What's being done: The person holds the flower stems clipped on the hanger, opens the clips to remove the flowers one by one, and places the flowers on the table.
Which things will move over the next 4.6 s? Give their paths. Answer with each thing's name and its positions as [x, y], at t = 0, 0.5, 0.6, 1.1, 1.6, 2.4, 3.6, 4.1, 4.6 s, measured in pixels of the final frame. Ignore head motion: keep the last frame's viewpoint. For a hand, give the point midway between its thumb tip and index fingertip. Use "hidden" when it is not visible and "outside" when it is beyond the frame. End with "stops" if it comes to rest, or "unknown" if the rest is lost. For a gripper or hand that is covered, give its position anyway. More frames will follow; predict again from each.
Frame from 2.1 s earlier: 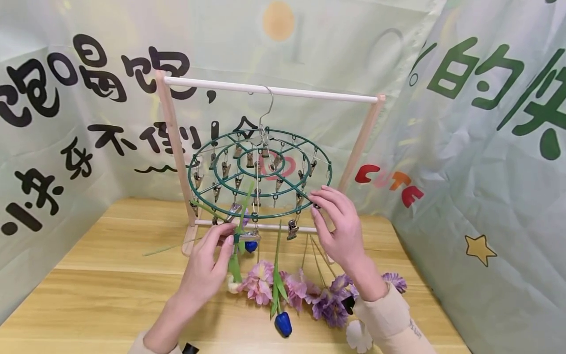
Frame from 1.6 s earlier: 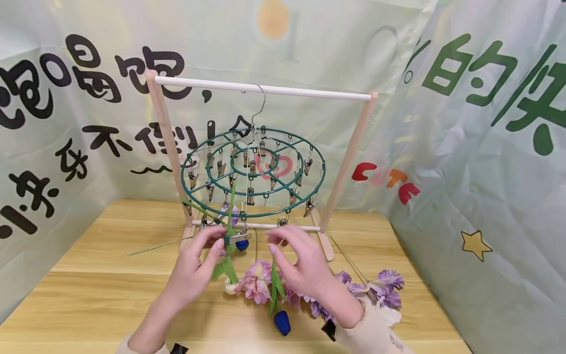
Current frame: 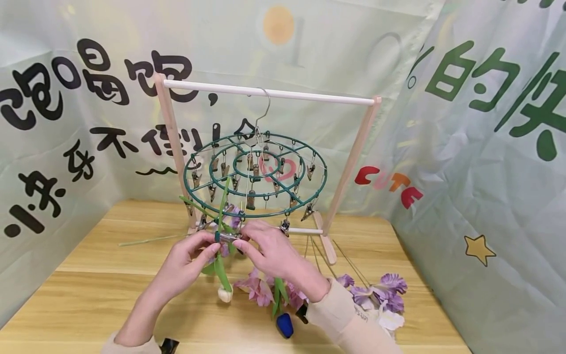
white tulip: [219, 265] [221, 264] [220, 265] [218, 267] [201, 272] [147, 247] [182, 285] [209, 271] [220, 273]
left hand: [223, 247] [222, 247] [222, 247] [219, 247] [198, 252] [111, 229] [193, 253] [216, 250] [227, 253]
right hand: [241, 246] [241, 245] [241, 245] [244, 244] [249, 235] [250, 232] [252, 234] [256, 237] [255, 238]

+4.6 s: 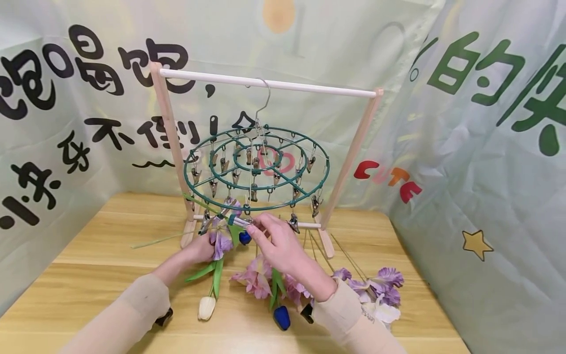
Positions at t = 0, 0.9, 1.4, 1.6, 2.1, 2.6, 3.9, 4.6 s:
left hand: [225, 247] [203, 235] [187, 238] [187, 248] [205, 243] [203, 227] [203, 209] [201, 206]
right hand: [254, 232] [250, 224] [251, 221] [251, 221] [249, 222] [250, 214] [232, 202] [231, 209]

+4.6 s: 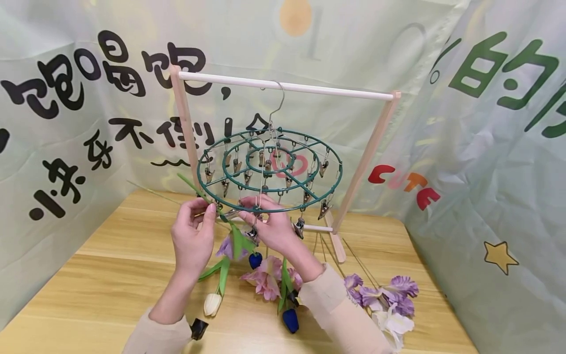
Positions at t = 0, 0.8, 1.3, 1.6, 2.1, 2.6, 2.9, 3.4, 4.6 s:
blue tulip: [234, 234] [235, 233] [234, 232] [231, 232] [225, 236] [209, 243] [194, 246] [156, 247] [189, 283]
left hand: [214, 205] [214, 204] [213, 203] [210, 204] [200, 206] [174, 206] [152, 206] [124, 209] [214, 245]

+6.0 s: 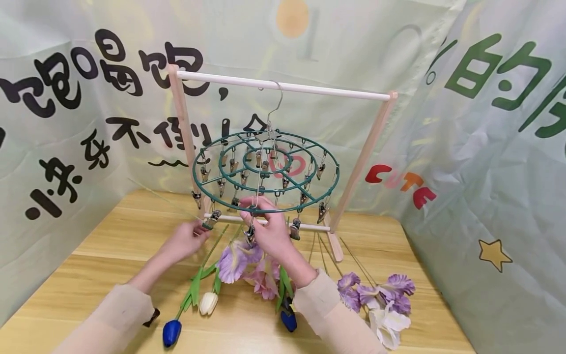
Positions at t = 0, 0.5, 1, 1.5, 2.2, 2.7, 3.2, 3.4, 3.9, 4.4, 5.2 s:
purple iris flower: [235, 259] [235, 259] [215, 260] [209, 259] [210, 260] [209, 261] [210, 259] [210, 258] [213, 258] [210, 258] [210, 251]
left hand: [212, 235] [186, 206] [189, 203] [191, 202] [193, 207] [194, 208] [193, 208] [193, 208] [194, 209] [192, 209] [172, 198]
right hand: [243, 208] [240, 212] [221, 217] [213, 216] [214, 223] [217, 227] [216, 225] [216, 225] [217, 225] [221, 224] [225, 224]

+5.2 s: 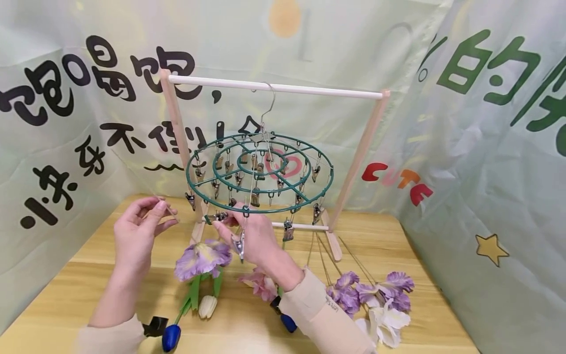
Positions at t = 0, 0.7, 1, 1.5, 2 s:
purple iris flower: [201, 256] [154, 267] [148, 275] [139, 294] hidden
left hand: [167, 202] [154, 201] [160, 209] [174, 231] unknown

